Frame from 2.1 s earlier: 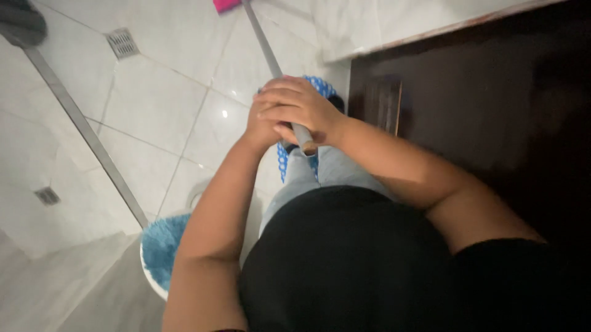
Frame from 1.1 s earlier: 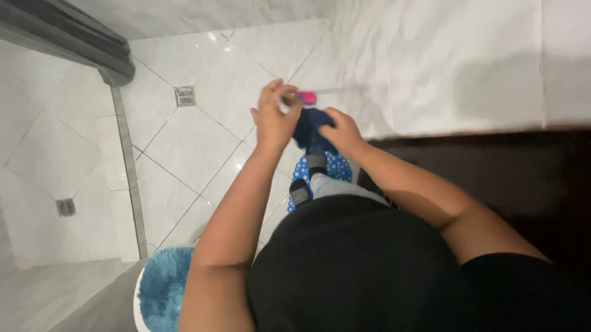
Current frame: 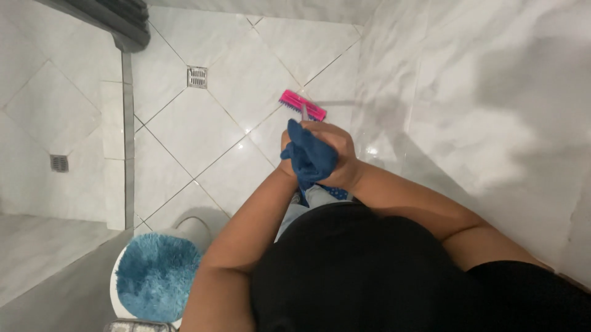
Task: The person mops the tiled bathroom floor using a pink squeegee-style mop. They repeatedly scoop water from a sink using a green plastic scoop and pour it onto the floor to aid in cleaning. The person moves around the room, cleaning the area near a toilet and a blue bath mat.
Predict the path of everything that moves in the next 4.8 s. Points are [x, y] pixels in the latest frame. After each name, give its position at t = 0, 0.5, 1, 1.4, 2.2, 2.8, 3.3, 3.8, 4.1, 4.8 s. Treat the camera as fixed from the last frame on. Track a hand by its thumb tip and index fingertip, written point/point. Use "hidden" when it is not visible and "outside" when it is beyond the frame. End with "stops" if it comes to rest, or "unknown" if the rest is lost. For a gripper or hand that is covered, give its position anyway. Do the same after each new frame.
pink mop with gray handle: [305, 113] [289, 124] [279, 134] [281, 178] [263, 150] [201, 216] [177, 214] [172, 180] [175, 159] [183, 169]
dark blue cloth: [309, 155] [277, 188] [250, 184] [273, 252] [278, 215] [234, 281] [221, 268] [220, 235] [222, 208] [230, 213]
left hand: [300, 128]/[307, 126] [282, 159]/[277, 161] [261, 167]/[259, 163] [294, 219]/[300, 211] [293, 188]/[294, 186] [244, 216]/[240, 216] [245, 219]/[238, 218] [244, 184]/[240, 188] [246, 174]/[242, 172] [249, 175]/[245, 173]
right hand: [294, 164]/[313, 133] [268, 192]/[276, 171] [243, 204]/[252, 168] [273, 253]/[270, 239] [280, 227]/[276, 206] [238, 286]/[219, 273] [234, 270]/[203, 263] [227, 235]/[199, 225] [231, 210]/[207, 203] [240, 219]/[209, 205]

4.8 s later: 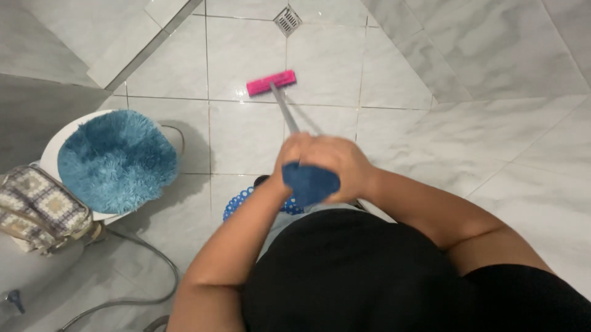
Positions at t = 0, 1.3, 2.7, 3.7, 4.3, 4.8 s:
pink mop with gray handle: [284, 109] [213, 113] [222, 154] [162, 324] outside [166, 321]
dark blue cloth: [310, 183] [258, 184] [265, 150] [128, 312] outside outside
left hand: [321, 157]/[316, 152] [271, 152]/[267, 152] [239, 158]/[237, 145] [148, 310]/[138, 318] [141, 330]/[133, 331] [163, 311]/[157, 306]
right hand: [310, 193]/[302, 163] [269, 191]/[255, 180] [264, 163]/[252, 121] [122, 324]/[109, 300] outside [160, 323]/[156, 316]

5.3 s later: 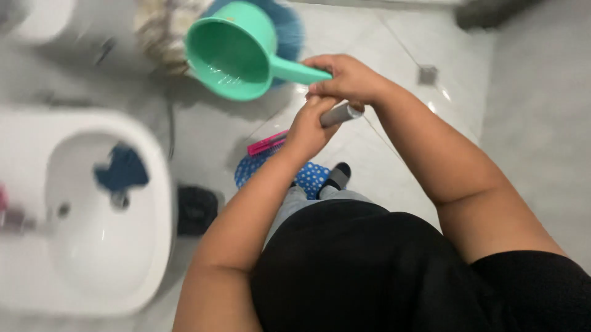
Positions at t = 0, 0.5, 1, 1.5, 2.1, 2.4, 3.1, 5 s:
pink mop with gray handle: [325, 120] [455, 86] [464, 130] [447, 128] [374, 69] [347, 63] [157, 162] [174, 219]
green plastic scoop: [235, 53] [486, 68] [492, 188] [468, 122] [423, 1] outside [68, 145] [111, 210]
chrome faucet handle: [11, 221] [11, 221] [11, 221] [11, 221] [11, 221] [11, 221] [11, 221] [62, 177]
left hand: [336, 120]/[340, 99] [471, 92]/[491, 77] [497, 124]/[504, 125] [501, 117]/[508, 117] [388, 53]/[396, 50] [362, 60]/[371, 50] [162, 146]/[159, 141] [175, 206]/[156, 201]
right hand: [312, 90]/[299, 72] [494, 99]/[502, 97] [489, 183]/[490, 185] [513, 206]/[508, 203] [407, 88]/[415, 74] [382, 77]/[386, 62] [172, 130]/[151, 113] [46, 174]/[57, 173]

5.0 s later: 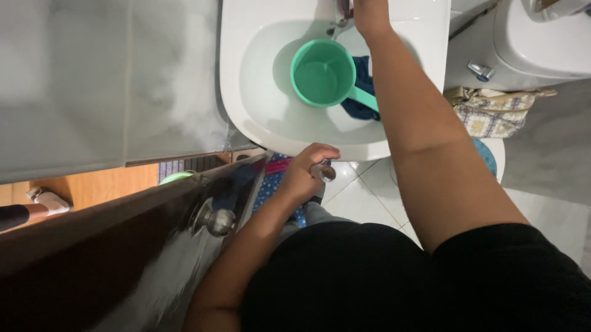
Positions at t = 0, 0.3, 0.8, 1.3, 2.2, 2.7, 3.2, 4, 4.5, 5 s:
pink mop with gray handle: [312, 170] [314, 172] [365, 231] [367, 220] [403, 204] [408, 219] [405, 243] [408, 253] [401, 251] [394, 234]
left hand: [325, 170]/[335, 156] [328, 176]/[340, 161] [390, 227]/[394, 214] [372, 268]/[373, 263] [406, 224]/[406, 225] [397, 259]/[400, 249] [387, 279]/[391, 266] [400, 288]/[408, 277] [394, 285]/[400, 272] [387, 266]/[390, 254]
right hand: outside [380, 24]/[377, 17] [376, 262]/[394, 267] [354, 278]/[362, 289] [393, 259]/[403, 255] [406, 278]/[405, 261] [403, 304]/[403, 288] [409, 308]/[410, 292] [399, 307]/[399, 290] [397, 306]/[395, 292]

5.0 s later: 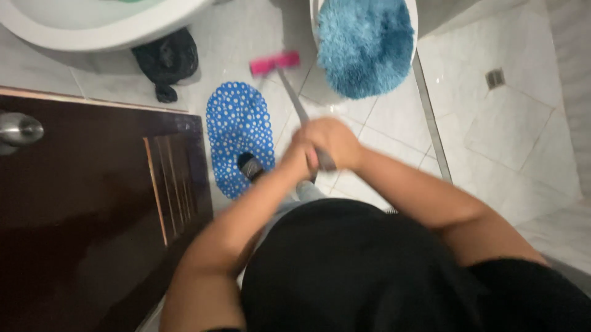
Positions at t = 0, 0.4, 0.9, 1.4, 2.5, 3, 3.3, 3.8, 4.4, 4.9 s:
pink mop with gray handle: [295, 100] [283, 76] [260, 75] [236, 61] [226, 52] [239, 48] [251, 69] [260, 72] [276, 61] [292, 55]
left hand: [323, 148]/[324, 136] [313, 131]/[310, 121] [293, 133]/[294, 125] [269, 118]/[272, 105] [258, 123]/[262, 115] [259, 102]/[268, 109] [276, 126]/[280, 115] [281, 125]/[286, 113] [289, 110]/[294, 107] [307, 75]/[312, 75]
right hand: [306, 159]/[295, 145] [293, 137]/[286, 120] [270, 142]/[260, 127] [242, 129]/[231, 109] [220, 104]/[212, 84] [228, 102]/[218, 82] [237, 120]/[231, 100] [246, 125]/[243, 103] [264, 113]/[257, 92] [298, 107]/[287, 86]

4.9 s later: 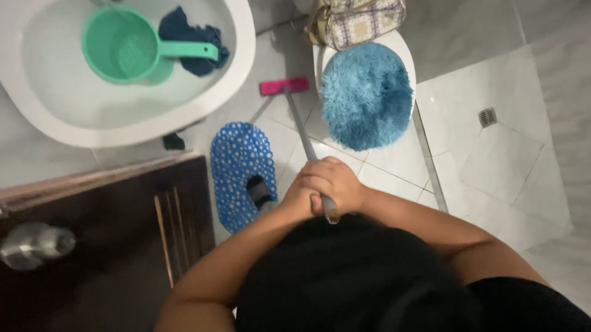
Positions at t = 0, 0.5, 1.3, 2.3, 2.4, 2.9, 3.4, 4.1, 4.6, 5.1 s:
pink mop with gray handle: [303, 134] [311, 125] [304, 180] outside outside outside outside outside outside outside
left hand: [314, 142]/[319, 141] [340, 166]/[339, 154] [332, 205]/[330, 191] outside outside [383, 330]/[370, 325] [376, 305]/[364, 303] outside outside outside
right hand: [311, 196]/[302, 178] [327, 170]/[314, 156] [324, 247]/[312, 239] outside outside outside outside outside outside outside

